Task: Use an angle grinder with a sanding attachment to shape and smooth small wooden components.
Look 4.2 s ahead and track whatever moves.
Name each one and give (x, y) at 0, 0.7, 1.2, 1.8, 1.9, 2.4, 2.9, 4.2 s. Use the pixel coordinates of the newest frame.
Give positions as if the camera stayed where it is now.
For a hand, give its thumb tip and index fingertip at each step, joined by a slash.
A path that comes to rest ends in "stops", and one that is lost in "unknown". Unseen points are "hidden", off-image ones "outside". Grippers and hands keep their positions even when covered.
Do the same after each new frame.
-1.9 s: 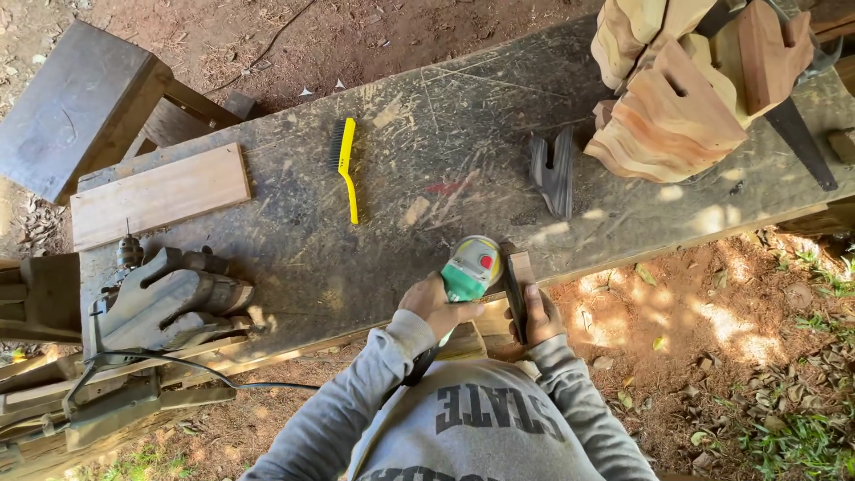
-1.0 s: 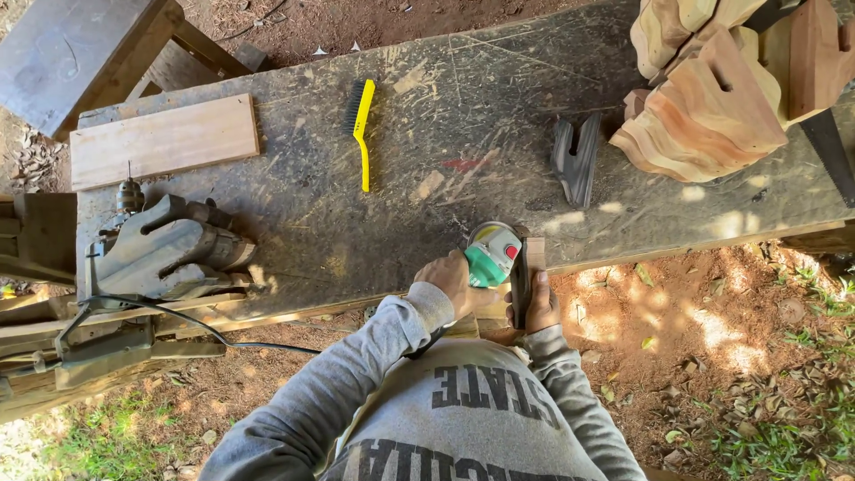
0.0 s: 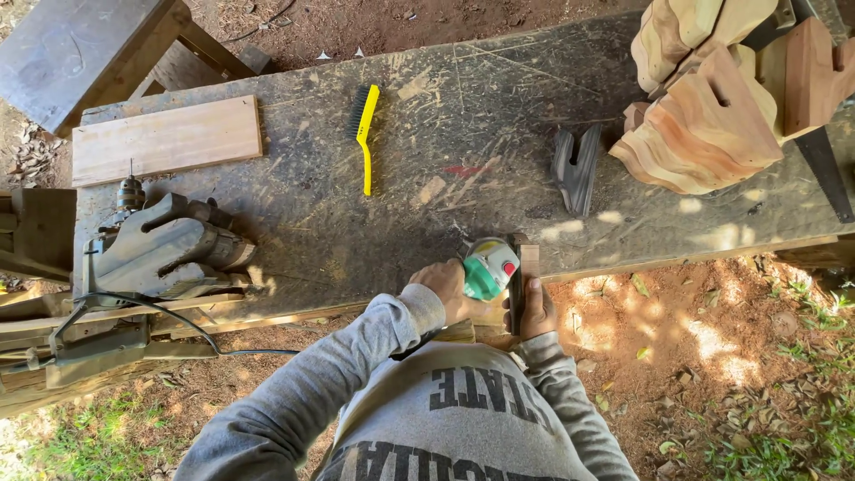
green angle grinder with sanding disc: (482, 275) (460, 246) (490, 266) (500, 270) (498, 264) (518, 281) (501, 258) (509, 279)
dark slotted wooden piece with sanded edges: (524, 283) (536, 289) (532, 302) stops
left hand: (485, 307)/(454, 283) (481, 281)/(442, 263) (504, 303)/(467, 281) (503, 305)/(472, 282) (505, 300)/(473, 276) (518, 316)/(487, 289) (524, 303)/(489, 284) (509, 310)/(480, 281)
right hand: (537, 277)/(517, 288) (552, 298)/(528, 301) (515, 320)/(540, 294) (509, 317)/(531, 301) (511, 318)/(533, 302) (512, 311)/(531, 296) (512, 313)/(531, 301) (515, 317)/(535, 294)

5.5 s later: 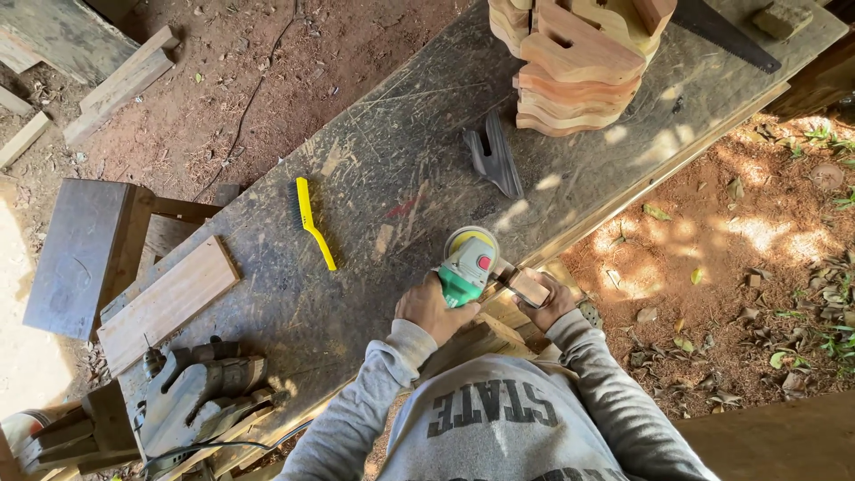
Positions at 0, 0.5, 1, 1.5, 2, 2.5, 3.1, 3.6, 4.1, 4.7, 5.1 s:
green angle grinder with sanding disc: (464, 278) (451, 271) (445, 263) (447, 260) (436, 262) (451, 272) (471, 281) (476, 286) (475, 288) (456, 303) (423, 298)
dark slotted wooden piece with sanded edges: (524, 285) (523, 283) (525, 282) (525, 282) (518, 281) (511, 263) (524, 263) (522, 261) (522, 259) (519, 254) (531, 254)
left hand: (474, 306)/(443, 295) (476, 299)/(443, 291) (473, 290)/(452, 288) (476, 286)/(456, 286) (467, 285)/(444, 285) (462, 299)/(433, 289) (470, 313)/(444, 292) (470, 319)/(446, 293) (470, 321)/(442, 291) (452, 336)/(425, 308) (442, 324)/(413, 316)
right hand: (512, 303)/(523, 274) (513, 303)/(523, 279) (514, 302)/(523, 278) (512, 302)/(521, 277) (521, 290)/(526, 268) (518, 235)/(509, 231) (522, 236)/(515, 230) (521, 235)/(516, 230) (514, 234)/(517, 231) (520, 239)/(522, 229) (545, 288)/(553, 269)

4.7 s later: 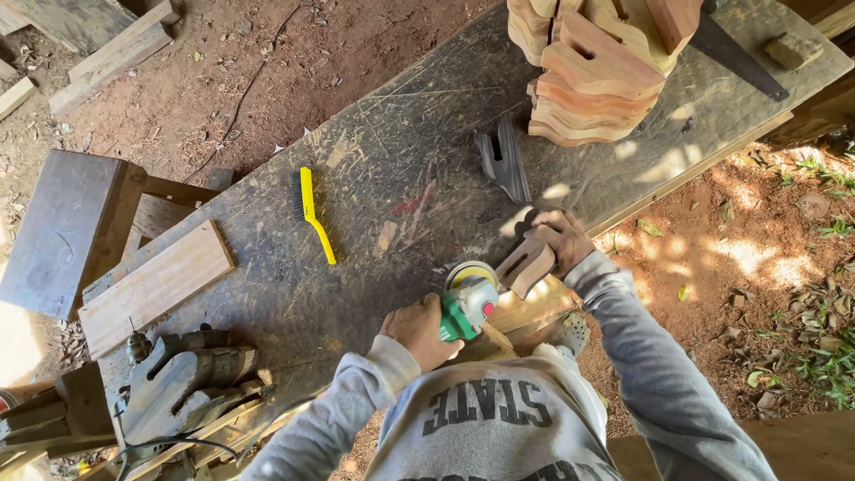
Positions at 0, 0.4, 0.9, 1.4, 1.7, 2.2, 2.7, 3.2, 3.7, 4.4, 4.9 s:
green angle grinder with sanding disc: (464, 310) (432, 304) (460, 287) (480, 285) (487, 285) (480, 280) (454, 271) (490, 283) (489, 281) (493, 289) (485, 282)
dark slotted wooden piece with sanded edges: (526, 263) (536, 264) (534, 270) (531, 272) (532, 272) (532, 272) (531, 280) (542, 283) stops
left hand: (459, 343)/(431, 313) (451, 331)/(420, 320) (482, 323)/(452, 310) (491, 320)/(465, 306) (494, 322)/(469, 306) (489, 313)/(464, 300) (471, 301)/(439, 290) (491, 314)/(460, 291) (485, 310)/(459, 288) (493, 320)/(462, 295) (483, 314)/(457, 289)
right hand: (528, 249)/(531, 238) (549, 298)/(557, 280) (538, 304)/(562, 276) (533, 304)/(549, 282) (536, 307)/(552, 286) (537, 309)/(552, 288) (557, 290)/(557, 270) (559, 283)/(554, 263) (560, 289)/(555, 266) (546, 288)/(552, 265) (564, 270)/(557, 251)

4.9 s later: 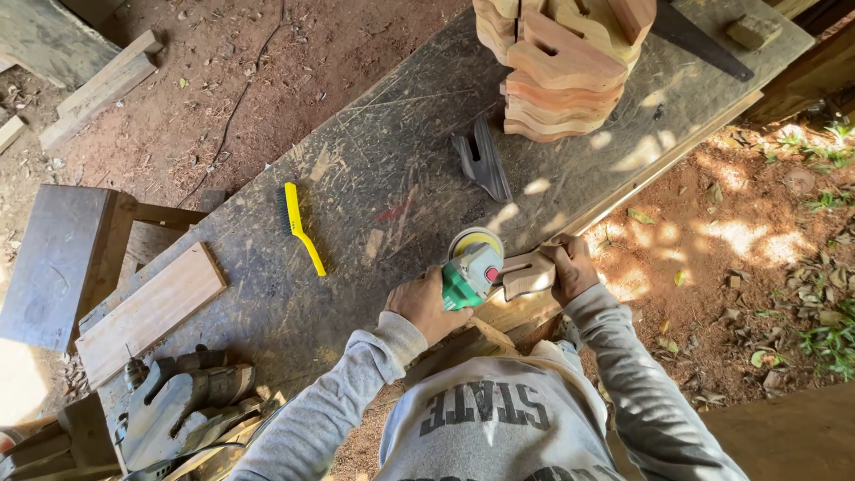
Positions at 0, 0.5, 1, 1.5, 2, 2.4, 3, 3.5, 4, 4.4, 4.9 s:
green angle grinder with sanding disc: (466, 281) (474, 283) (478, 285) (473, 293) (402, 307) (421, 305) (475, 294) (480, 290) (481, 288) (478, 285) (451, 273)
dark slotted wooden piece with sanded edges: (528, 274) (523, 262) (525, 258) (523, 257) (520, 285) (529, 287) (530, 287) (532, 286) (533, 285) stops
left hand: (466, 312)/(440, 289) (464, 314)/(443, 287) (470, 317)/(445, 283) (464, 324)/(440, 286) (421, 334)/(399, 309) (453, 332)/(424, 323) (484, 324)/(457, 313) (491, 323)/(461, 309) (489, 321)/(461, 306) (489, 319)/(461, 306) (461, 299)/(442, 292)
right hand: (549, 264)/(539, 246) (524, 231)/(525, 232) (523, 227)/(526, 227) (523, 226)/(528, 228) (544, 309)/(543, 270) (549, 290)/(532, 312) (548, 290)/(530, 312) (548, 290)/(537, 312) (550, 287)/(542, 314) (551, 289)/(537, 314) (554, 300)/(553, 314)

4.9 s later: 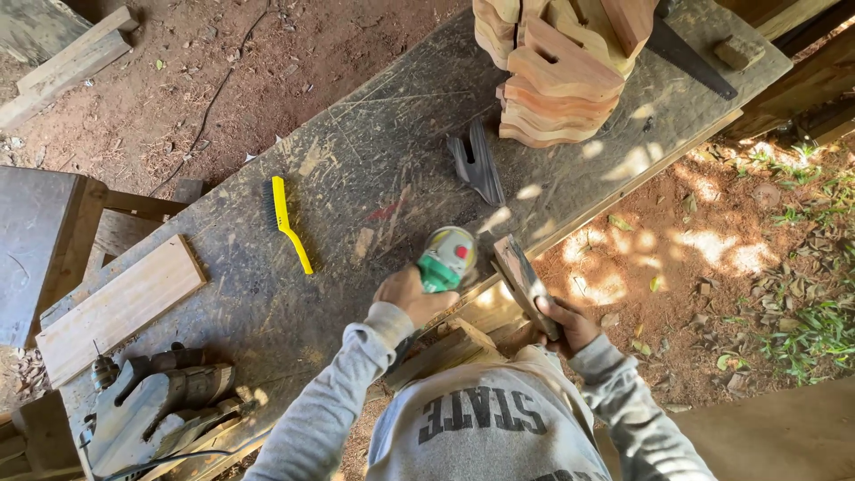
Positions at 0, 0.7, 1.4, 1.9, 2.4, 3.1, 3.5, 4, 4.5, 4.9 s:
green angle grinder with sanding disc: (442, 267) (428, 294) (456, 291) (453, 293) (456, 296) (456, 304) (455, 309) (381, 332) (388, 334) (424, 312)
dark slotted wooden piece with sanded edges: (525, 285) (495, 252) (492, 248) (493, 248) (491, 249) (489, 250) (490, 251) (523, 256) (515, 249) (518, 269)
left hand: (453, 294)/(432, 286) (444, 324)/(413, 313) (462, 327)/(432, 309) (458, 328)/(429, 310) (459, 327)/(430, 311) (458, 336)/(427, 313) (451, 344)/(425, 320) (401, 361)/(380, 344) (410, 360)/(395, 344) (443, 339)/(412, 313)
right hand: (541, 297)/(539, 310) (504, 204)/(504, 206) (497, 202)/(496, 207) (489, 204)/(494, 214) (492, 202)/(491, 202) (489, 203)/(488, 203) (487, 207)/(493, 200) (561, 211)/(542, 204) (567, 214)/(551, 222) (564, 256)/(547, 258)

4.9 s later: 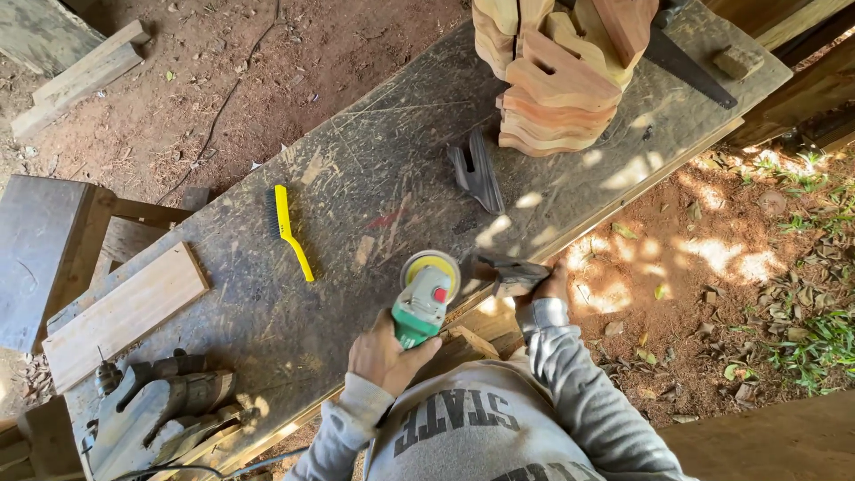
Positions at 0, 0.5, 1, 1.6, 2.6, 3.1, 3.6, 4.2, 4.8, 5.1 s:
green angle grinder with sanding disc: (418, 317) (434, 296) (425, 304) (438, 305) (444, 314) (437, 307) (420, 304) (461, 305) (457, 300) (466, 306)
dark slotted wooden piece with sanded edges: (514, 275) (512, 276) (516, 285) (513, 294) (492, 291) (492, 294) (505, 297) stops
left hand: (436, 344)/(407, 318) (449, 324)/(417, 314) (448, 331)/(415, 322) (449, 334)/(417, 325) (452, 348)/(430, 335) (448, 341)/(423, 330) (438, 329)/(405, 322) (460, 337)/(431, 314) (459, 332)/(426, 306) (465, 338)/(434, 317)
right hand: (560, 263)/(543, 264) (566, 264)/(541, 276) (553, 287)/(534, 296) (545, 299)/(529, 303) (510, 305)/(515, 301) (512, 307)/(515, 305) (502, 320)/(519, 303) (509, 313)/(518, 287) (505, 317)/(516, 291) (500, 318)/(515, 297)

